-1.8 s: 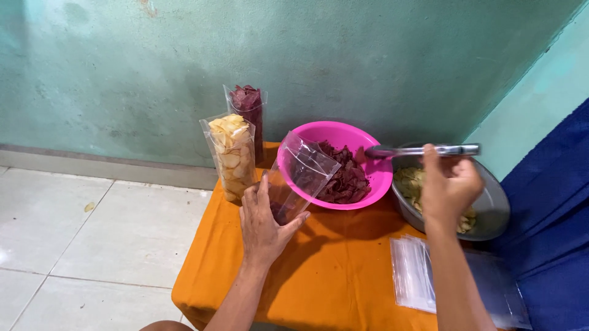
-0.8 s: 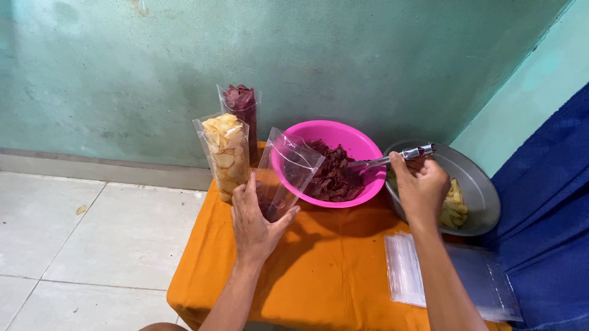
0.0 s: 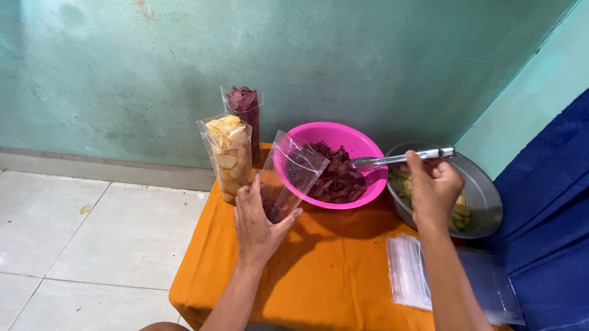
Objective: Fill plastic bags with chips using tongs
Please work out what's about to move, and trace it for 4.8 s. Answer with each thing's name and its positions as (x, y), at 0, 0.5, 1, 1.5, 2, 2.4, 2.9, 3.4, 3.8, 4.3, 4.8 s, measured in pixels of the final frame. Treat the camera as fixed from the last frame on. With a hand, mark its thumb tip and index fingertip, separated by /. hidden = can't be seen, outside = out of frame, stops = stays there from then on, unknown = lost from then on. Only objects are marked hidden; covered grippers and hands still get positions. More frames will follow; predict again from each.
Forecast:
clear plastic zip bag: (290, 177) (292, 177) (287, 185) (279, 190) (321, 205) (319, 207) (324, 209) (323, 205) (318, 207) (293, 195) (290, 204)
metal tongs: (402, 158) (393, 136) (372, 179) (353, 195) stops
left hand: (300, 214)/(258, 175) (302, 211)/(259, 175) (302, 217)/(264, 195) (307, 219)/(270, 194) (291, 226)/(301, 219) (290, 232)/(296, 229) (289, 233)/(293, 234) (286, 226)/(289, 227) (293, 233)/(295, 233) (302, 226)/(286, 201) (326, 228)/(250, 181)
right hand: (406, 152)/(414, 156) (416, 130)/(420, 135) (370, 188)/(387, 185) (342, 239)/(343, 229) (323, 237)/(319, 233) (330, 237)/(325, 232) (336, 238)/(331, 234) (336, 234)/(334, 230) (332, 239)/(329, 234) (328, 241)/(324, 230) (328, 258)/(305, 242)

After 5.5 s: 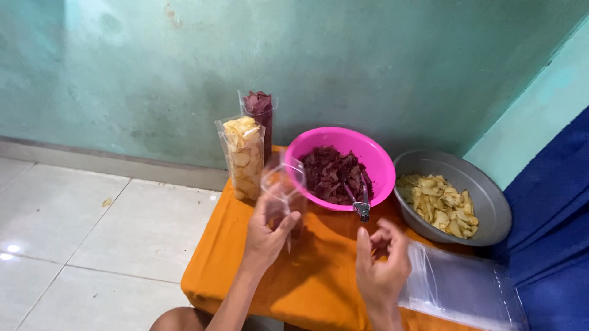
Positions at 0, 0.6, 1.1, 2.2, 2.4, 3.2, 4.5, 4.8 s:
clear plastic zip bag: (284, 199) (296, 184) (302, 181) stops
metal tongs: (357, 196) (375, 145) (391, 147) (385, 148) (375, 154) (401, 137) (396, 141) (373, 153)
left hand: (298, 214)/(285, 187) (304, 215)/(280, 180) (308, 216)/(278, 177) (304, 212)/(272, 177) stops
right hand: (364, 232)/(381, 223) (369, 143)/(377, 154) (392, 140)/(399, 149) (388, 144)/(394, 152) (378, 149)/(390, 167) (411, 132)/(419, 131) (406, 136)/(415, 138) (375, 149)/(381, 156)

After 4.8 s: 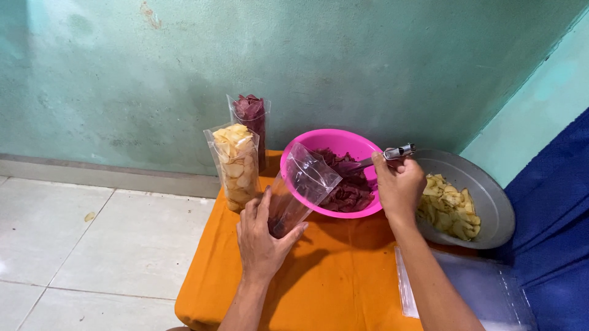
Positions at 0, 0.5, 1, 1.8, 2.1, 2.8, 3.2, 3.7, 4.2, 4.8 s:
clear plastic zip bag: (301, 189) (302, 189) (295, 187) (302, 188) (297, 186) (302, 189) (297, 188) (287, 185) stops
metal tongs: (375, 159) (407, 139) (390, 148) (413, 138) (406, 141) (419, 144) (404, 138) (345, 132) (341, 133) (386, 142)
left hand: (305, 226)/(269, 190) (305, 225)/(271, 189) (301, 221)/(265, 189) (304, 224)/(270, 189) (303, 223)/(260, 187) (305, 224)/(267, 188) (303, 221)/(264, 188) (298, 216)/(260, 186) stops
right hand: (376, 154)/(383, 161) (429, 130)/(432, 134) (396, 143)/(405, 138) (427, 129)/(434, 129) (415, 134)/(424, 129) (433, 136)/(438, 138) (419, 129)/(428, 128) (345, 125)/(359, 136) (342, 127)/(347, 123) (387, 142)/(392, 131)

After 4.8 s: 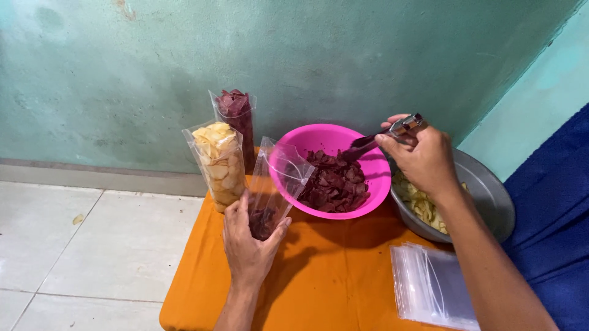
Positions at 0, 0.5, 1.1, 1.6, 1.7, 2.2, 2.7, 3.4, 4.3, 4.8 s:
clear plastic zip bag: (277, 188) (280, 187) (282, 188) (284, 188) (283, 188) (287, 188) stops
metal tongs: (379, 138) (362, 146) (401, 140) (381, 152) (394, 146) (387, 136) (396, 159) (412, 146) (383, 152) (411, 133)
right hand: (380, 138)/(385, 126) (361, 144)/(364, 140) (406, 135)/(415, 131) (383, 150)/(388, 143) (400, 138)/(409, 135) (406, 127)/(411, 125) (398, 154)/(405, 153) (423, 139)/(431, 137) (384, 148)/(392, 146) (433, 126)/(439, 126)

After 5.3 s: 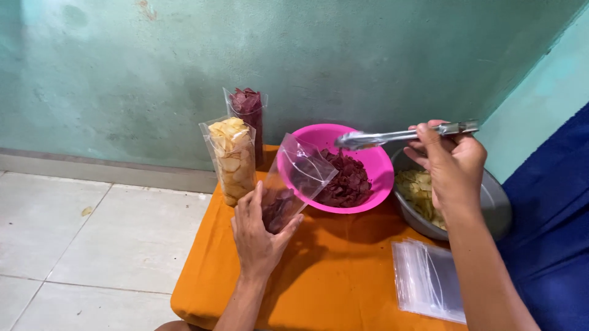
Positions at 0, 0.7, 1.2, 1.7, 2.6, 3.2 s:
metal tongs: (406, 135) (415, 134) (408, 137) (383, 153) (385, 133) (378, 153)
right hand: (424, 126)/(429, 127) (430, 128)/(438, 129) (421, 129)/(429, 128) (385, 150)/(393, 145) (407, 126)/(411, 126) (381, 150)/(386, 148)

